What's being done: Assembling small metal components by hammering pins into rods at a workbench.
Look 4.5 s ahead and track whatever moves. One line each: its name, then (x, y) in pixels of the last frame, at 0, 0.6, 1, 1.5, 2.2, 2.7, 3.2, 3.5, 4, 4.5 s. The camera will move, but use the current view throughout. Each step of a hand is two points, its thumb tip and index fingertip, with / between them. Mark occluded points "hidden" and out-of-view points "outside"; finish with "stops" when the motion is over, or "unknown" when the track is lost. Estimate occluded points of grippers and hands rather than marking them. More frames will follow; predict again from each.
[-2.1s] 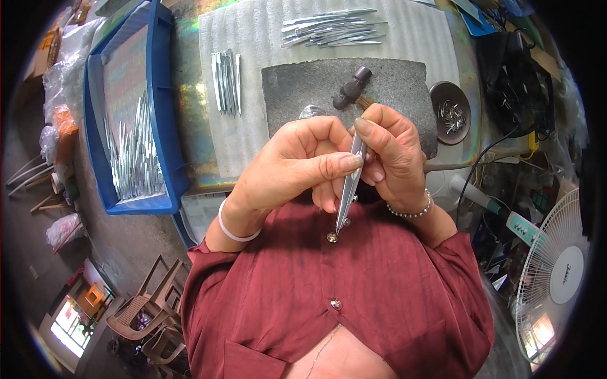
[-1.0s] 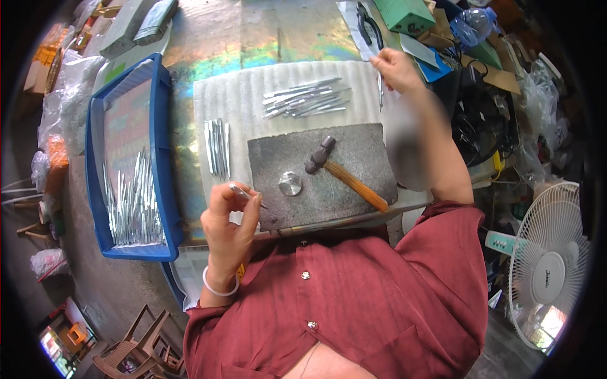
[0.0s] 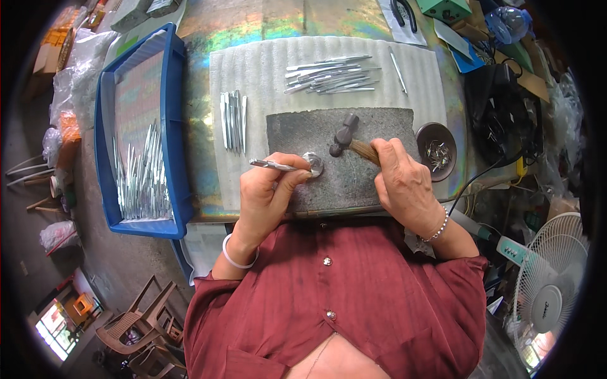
wooden-handled ball-peen hammer: (368, 153) (366, 172) (309, 208) (350, 233) (342, 231) (366, 149) (371, 146) stops
slim silver metal rod: (280, 167) (314, 188) (318, 183) (324, 178) (322, 183) (245, 147) (266, 139) (246, 153) (309, 164) (321, 176)
slim silver metal rod: (398, 73) (398, 73) (398, 73) (398, 73) (398, 73) (398, 73) (402, 70) (400, 55) (363, 191) (332, 170)
left hand: (302, 171)/(303, 167) (304, 181)/(315, 168) (318, 185)/(322, 174) (307, 175)/(316, 171) (308, 176)/(314, 173) (258, 151)/(274, 160) (275, 148)/(287, 138) (267, 157)/(276, 151) (314, 178)/(325, 167) (319, 191)/(324, 177)
right hand: (382, 174)/(378, 143) (370, 188)/(365, 156) (320, 210)/(314, 197) (400, 231)/(392, 199) (391, 236)/(380, 206) (390, 166)/(385, 136) (397, 61)/(400, 45) (403, 62)/(404, 50) (359, 182)/(353, 178) (326, 178)/(327, 166)

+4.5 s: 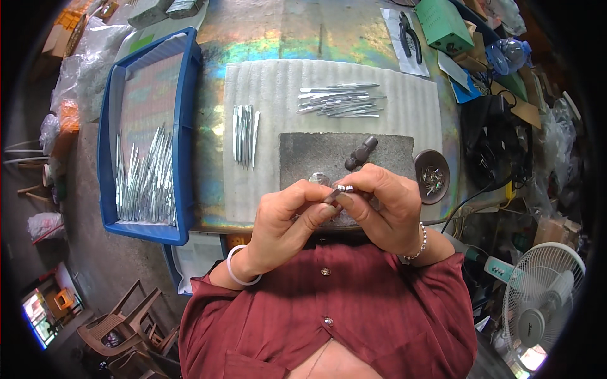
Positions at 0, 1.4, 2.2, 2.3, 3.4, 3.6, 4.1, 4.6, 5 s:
slim silver metal rod: (333, 195) (336, 213) (343, 222) (343, 221) (346, 234) (349, 233) (348, 222) stops
slim silver metal rod: (348, 190) (342, 212) (350, 220) (349, 220) (355, 232) (358, 231) (355, 223) stops
left hand: (330, 209)/(336, 196) (347, 185)/(342, 199) (360, 194)/(352, 207) (360, 194)/(352, 207) (373, 214)/(357, 224) (378, 213)/(361, 224) (370, 203)/(358, 214) (376, 208)/(358, 216) (376, 205)/(355, 214)
right hand: (340, 197)/(343, 187) (349, 154)/(356, 171) (366, 167)/(369, 183) (366, 167)/(369, 184) (382, 187)/(377, 195) (385, 185)/(379, 195) (381, 176)/(375, 187) (385, 183)/(379, 189) (384, 181)/(380, 189)

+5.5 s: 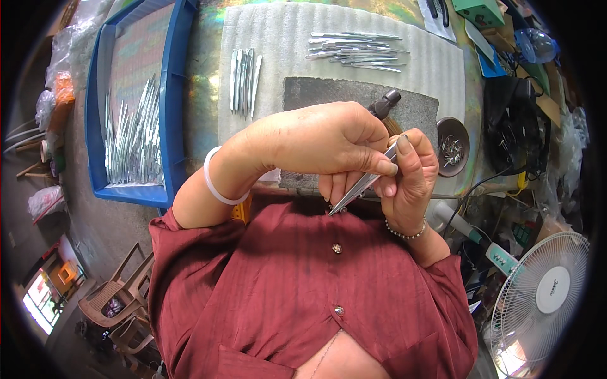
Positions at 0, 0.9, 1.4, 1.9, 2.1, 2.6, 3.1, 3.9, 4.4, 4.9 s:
wooden-handled ball-peen hammer: (393, 126) (393, 126) (397, 135) (486, 144) (472, 143) (450, 127) (469, 138) (470, 139) (403, 159) (394, 157)
slim silver metal rod: (360, 183) (236, 67) hidden hidden hidden hidden hidden hidden hidden hidden
slim silver metal rod: (367, 184) (431, 67) stops
slim silver metal rod: hidden hidden hidden (313, 51) (282, 113) (283, 138) (256, 137) (254, 140) (315, 141) (309, 143)
tiny metal pin: hidden hidden hidden hidden hidden hidden hidden hidden (365, 174) (350, 176)
left hand: (395, 167)/(371, 176) (247, 81)/(236, 82) (361, 36)/(349, 28) (294, 46)/(291, 40) (273, 118)/(268, 107) (294, 144)/(293, 135) (287, 144)/(288, 140) (282, 151)/(284, 137) (329, 152)/(340, 148) (321, 155)/(333, 153)
right hand: (405, 140)/(400, 150) (435, 54)/(439, 52) (399, 159)/(403, 126) (468, 146)/(468, 141) (460, 147)/(463, 141) (448, 140)/(453, 136) (459, 146)/(461, 141) (453, 147)/(456, 145) (376, 183)/(374, 170) (360, 182)/(364, 171)

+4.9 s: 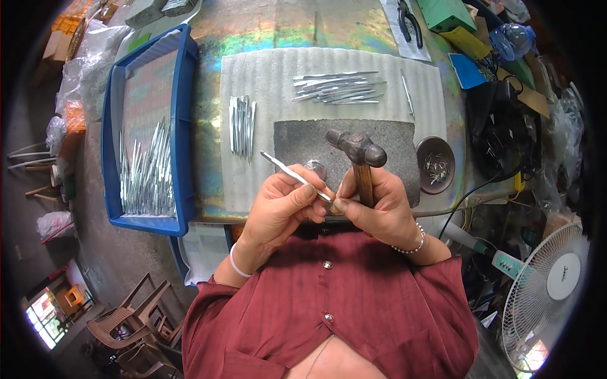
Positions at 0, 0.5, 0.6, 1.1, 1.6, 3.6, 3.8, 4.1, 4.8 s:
wooden-handled ball-peen hammer: (364, 181) (367, 179) (364, 179) (366, 163) (363, 165) (368, 222) (509, 327) (472, 311) (370, 155)
slim silver metal rod: (296, 176) (291, 178) (287, 182) (265, 168) (281, 178) (325, 187) (330, 187) (329, 187) (250, 147)
tiny metal pin: (333, 202) (334, 198) (334, 198) (309, 182) hidden hidden hidden hidden (296, 168)
left hand: (306, 186)/(317, 183) (309, 190)/(316, 185) (311, 192)/(316, 186) (288, 176)/(292, 170) (303, 179)/(309, 176) (313, 184)/(320, 179) (316, 185)/(322, 180) (314, 184)/(322, 180) (261, 152)/(278, 151)
right hand: (342, 206)/(344, 196) (342, 202)/(346, 192) (340, 200)/(345, 189) (347, 173)/(344, 164) (342, 180)/(344, 170) (391, 235)/(373, 204) (415, 268)/(406, 237) (430, 304)/(435, 268) (384, 172)/(381, 145)

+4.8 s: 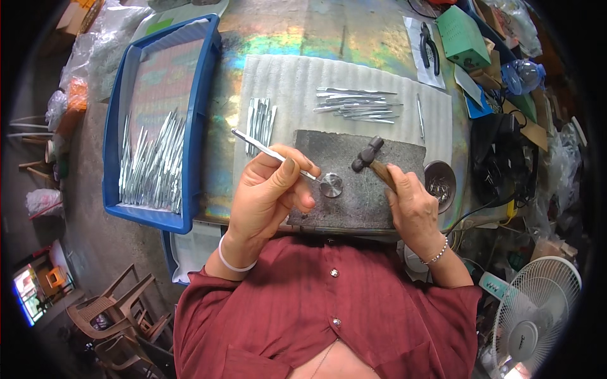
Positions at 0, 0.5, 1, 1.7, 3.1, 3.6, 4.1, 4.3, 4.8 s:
slim silver metal rod: (420, 116) (421, 137) (421, 170) (357, 199) (359, 219) (362, 212) (434, 117) (425, 112) (425, 112)
slim silver metal rod: (275, 154) (273, 172) (310, 177) (346, 199) (353, 220) (356, 213) (302, 180) (323, 183) (346, 212)
tiny metal pin: (319, 180) hidden hidden hidden hidden hidden (337, 213) (365, 202) (357, 186)
left hand: (286, 161)/(302, 162) (294, 185)/(298, 169) (317, 188)/(328, 170) (339, 214)/(341, 201) (375, 197)/(358, 202) (380, 192)/(364, 198) (289, 172)/(291, 165) (298, 170)/(300, 162) (337, 232)/(334, 226)
right hand: (392, 191)/(393, 165) (418, 110)/(422, 98) (423, 155)/(417, 154) (345, 209)/(349, 196) (373, 168)/(374, 181) (383, 162)/(383, 177) (431, 92)/(434, 92) (392, 155)/(389, 128) (348, 200)/(339, 201)

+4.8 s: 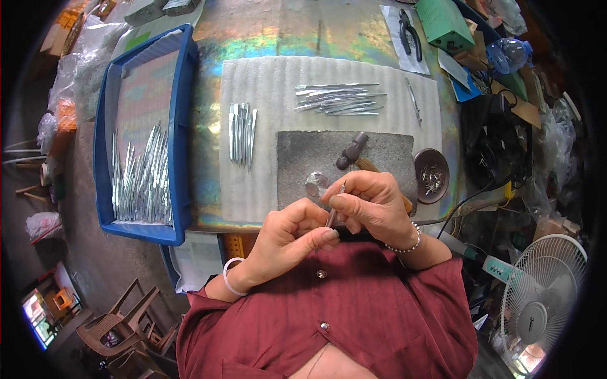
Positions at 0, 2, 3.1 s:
slim silver metal rod: (335, 210) (302, 226) (231, 118)
tiny metal pin: (344, 183) (295, 191) hidden
left hand: (328, 231)/(324, 225) (307, 242)/(317, 228) (238, 118)/(232, 109)
right hand: (335, 198)/(327, 200) (290, 204)/(289, 212) (378, 185)/(381, 154)

